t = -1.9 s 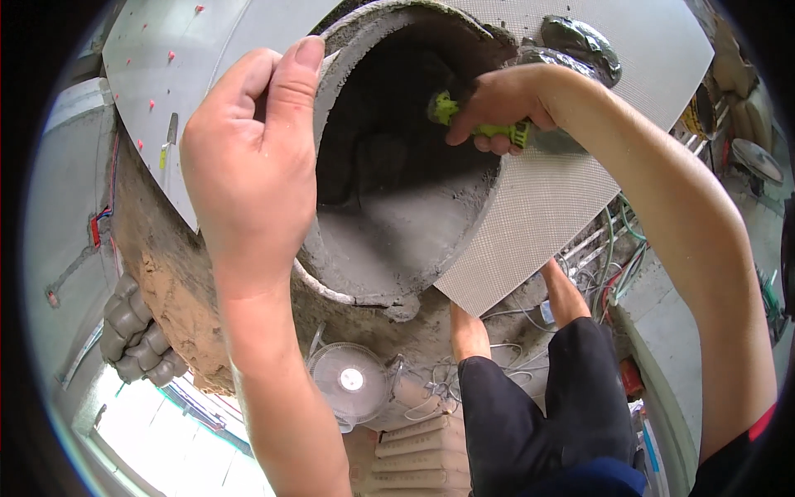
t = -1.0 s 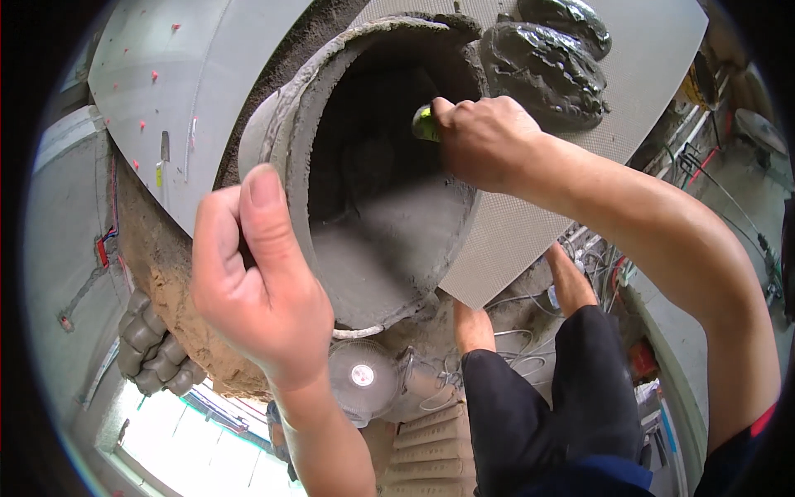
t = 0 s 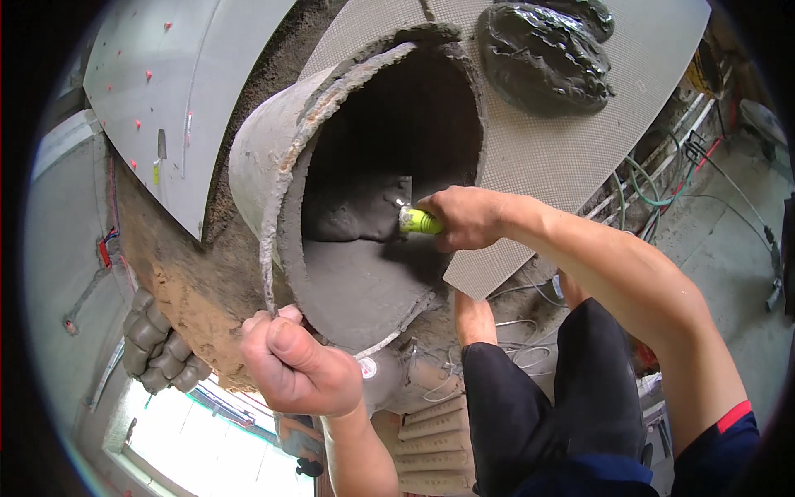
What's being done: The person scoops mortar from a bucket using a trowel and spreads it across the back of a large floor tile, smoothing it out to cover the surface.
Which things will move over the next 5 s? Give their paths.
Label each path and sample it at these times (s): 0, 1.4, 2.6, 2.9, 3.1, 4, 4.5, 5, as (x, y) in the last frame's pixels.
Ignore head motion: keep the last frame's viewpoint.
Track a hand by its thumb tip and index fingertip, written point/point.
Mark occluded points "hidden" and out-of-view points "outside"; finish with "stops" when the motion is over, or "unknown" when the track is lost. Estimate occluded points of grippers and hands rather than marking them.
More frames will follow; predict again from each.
grey mortar bucket: (366, 186) (326, 166) (334, 208) (290, 214) (293, 189) (275, 195) (238, 204) (243, 197)
green-handled trowel: (391, 211) (399, 79) (354, 267) (442, 204) (605, 142) (573, 110) (354, 140) (215, 115)
left hand: (266, 324)/(285, 324) (236, 269)/(269, 270) (264, 377)/(295, 369) (222, 359)/(253, 347) (186, 330)/(219, 317) (186, 312)/(208, 306) (152, 268)/(184, 277) (126, 188)/(148, 221)
right hand: (443, 239)/(425, 222) (440, 98)/(435, 83) (391, 295)/(404, 296) (545, 321)/(544, 290) (585, 215)/(591, 197) (575, 193)/(580, 181) (390, 183)/(406, 173) (264, 118)/(280, 116)

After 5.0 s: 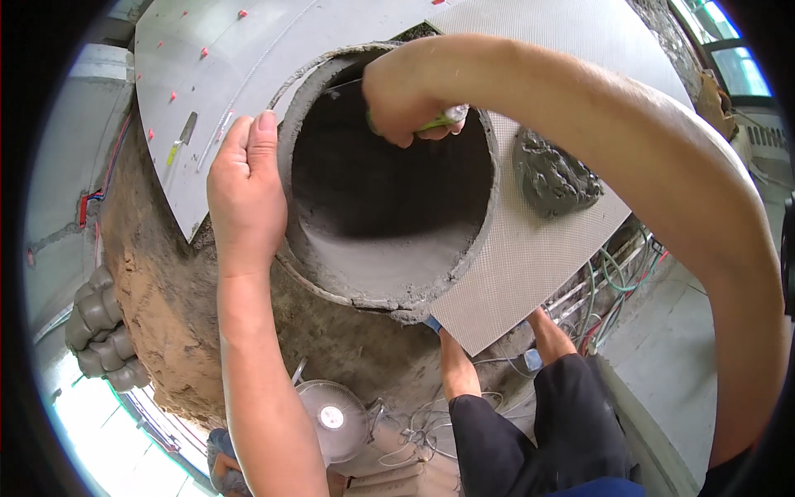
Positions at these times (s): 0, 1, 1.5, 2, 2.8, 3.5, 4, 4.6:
grey mortar bucket: (388, 184) (436, 194) (426, 201) (438, 188) (364, 224) (360, 354) (376, 351) (372, 360)
green-handled trowel: (370, 109) (463, 170) (432, 245) (401, 235) (553, 204) (530, 185) (523, 190) (497, 211)
left hand: (271, 109)/(259, 157) (377, 160)/(368, 206) (308, 234)/(322, 270) (339, 228)/(345, 270) (224, 357)/(264, 369) (294, 402)/(304, 410) (358, 402)/(367, 408) (423, 412)/(426, 413)
right hand: (413, 135)/(424, 141) (459, 170)/(478, 181) (437, 227)/(457, 267) (402, 240)/(439, 260) (566, 269)/(574, 258) (553, 241)/(555, 234) (527, 256)/(537, 239) (526, 263)/(536, 243)

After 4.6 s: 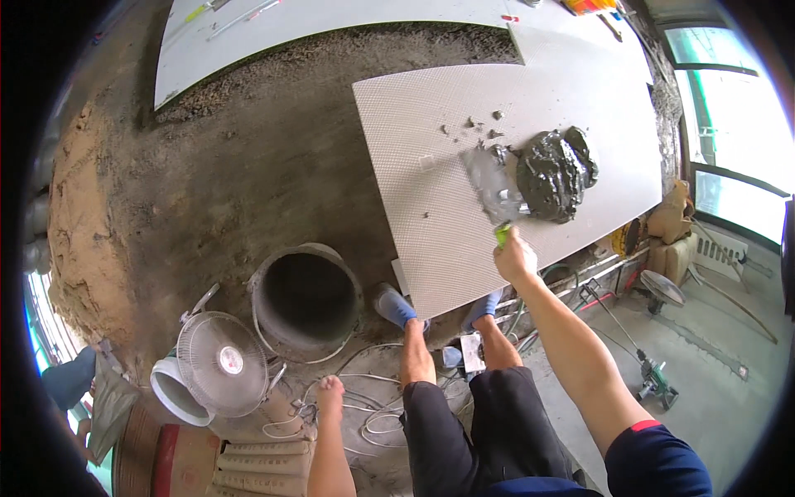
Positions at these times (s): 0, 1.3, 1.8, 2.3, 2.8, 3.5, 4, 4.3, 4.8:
green-handled trowel: (492, 193) (589, 221) (579, 280) (570, 239) (559, 293) (526, 199) (595, 203) (518, 231) (578, 188)
left hand: (340, 377)/(342, 380) (444, 389)/(433, 388) (479, 359)/(454, 367) (464, 370)/(439, 376) (466, 366)/(441, 366) (470, 374)/(446, 376) (474, 373)/(451, 375) stops
right hand: (501, 246)/(514, 233) (591, 255)/(587, 257) (584, 309)/(582, 309) (548, 255)/(550, 251) (523, 296)/(523, 301) (554, 228)/(544, 247) (602, 224)/(599, 235) (538, 269)/(531, 280) (584, 221)/(586, 227)

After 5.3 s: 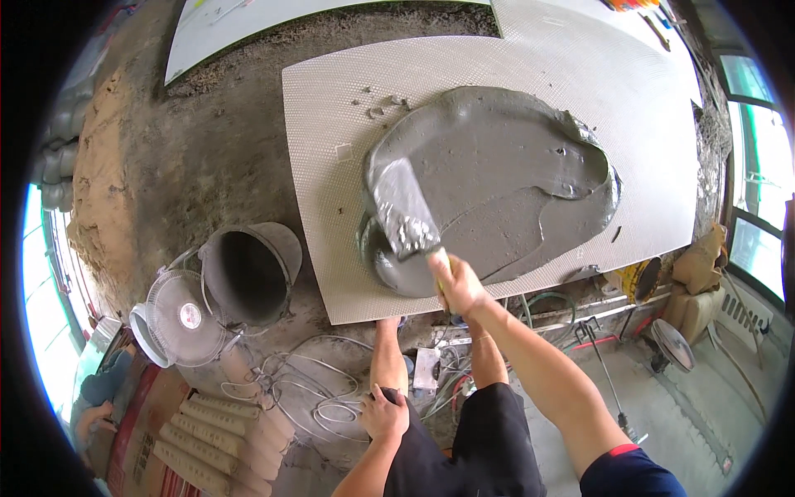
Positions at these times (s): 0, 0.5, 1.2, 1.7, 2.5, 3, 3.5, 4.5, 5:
green-handled trowel: (406, 215) (455, 125) (353, 139) (522, 167) (364, 131) (368, 113) (513, 98) (441, 39) (435, 40)
right hand: (433, 260)/(437, 275) (475, 175)/(496, 180) (366, 170)/(383, 193) (541, 199)/(533, 226) (401, 173)/(427, 160) (395, 141)/(394, 172) (519, 127)/(524, 152) (450, 50)/(436, 83) (446, 63)/(463, 86)

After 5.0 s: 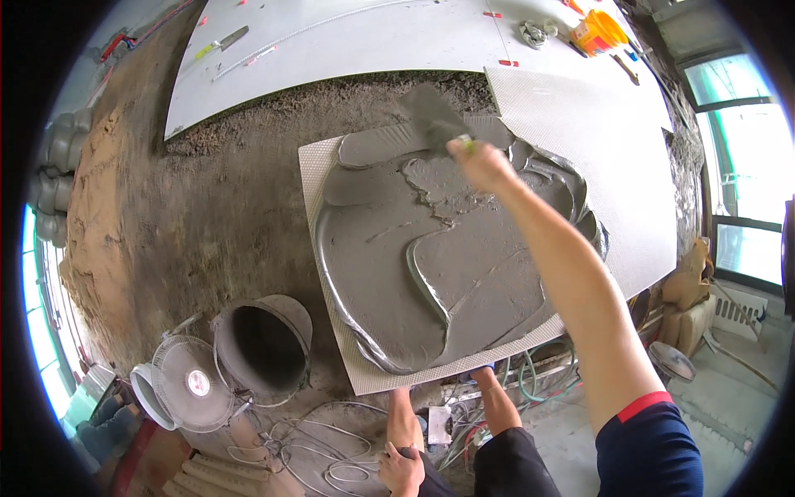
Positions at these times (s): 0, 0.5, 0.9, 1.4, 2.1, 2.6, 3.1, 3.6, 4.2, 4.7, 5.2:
green-handled trowel: (437, 122) (356, 185) (394, 116) (310, 287) (277, 231) (383, 128) (406, 355) (351, 209) (441, 305) (398, 357) (408, 396)
left hand: (409, 449)/(386, 443) (410, 448)/(384, 446) (415, 449)/(390, 448) (418, 448)/(393, 446) (417, 451)/(391, 449) (418, 453)/(394, 451) (419, 449)/(394, 449) (421, 450)/(396, 449) stops
right hand: (449, 146)/(463, 165) (395, 209)/(411, 203) (404, 146)/(421, 144) (350, 306)/(361, 291) (307, 231)/(326, 229) (412, 152)/(430, 149) (444, 364)/(458, 348) (396, 239)/(415, 237) (480, 322)/(485, 302) (440, 378)/(451, 366) (450, 413)/(458, 397)

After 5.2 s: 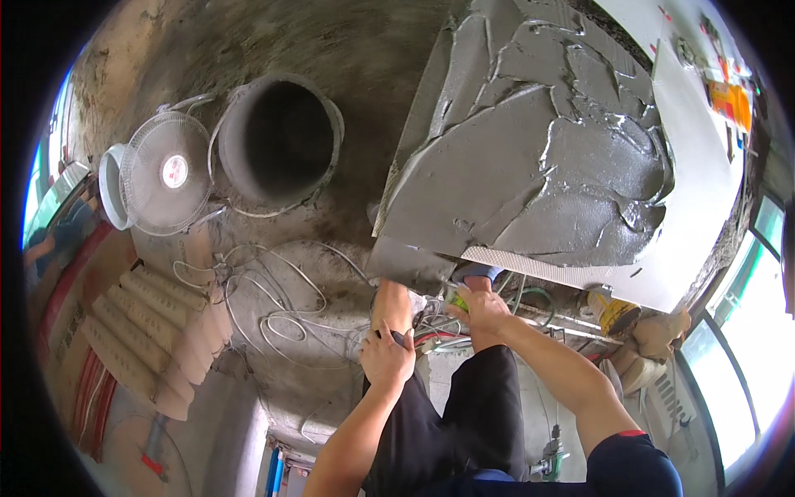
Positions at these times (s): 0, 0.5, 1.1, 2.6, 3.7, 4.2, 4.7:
green-handled trowel: (416, 268) (468, 262) (501, 268) (640, 217) (631, 273) (617, 262) (548, 247)
left hand: (408, 335)/(380, 323) (406, 335)/(376, 324) (402, 333)/(372, 320) (393, 323)/(364, 310) (456, 326)/(435, 303) (460, 326)/(441, 301) (462, 330)/(439, 308)
right hand: (452, 308)/(465, 294) (497, 308)/(508, 294) (519, 315)/(531, 309) (622, 245)/(618, 251) (615, 295)/(604, 298) (607, 291)/(590, 294) (546, 293)/(551, 296)

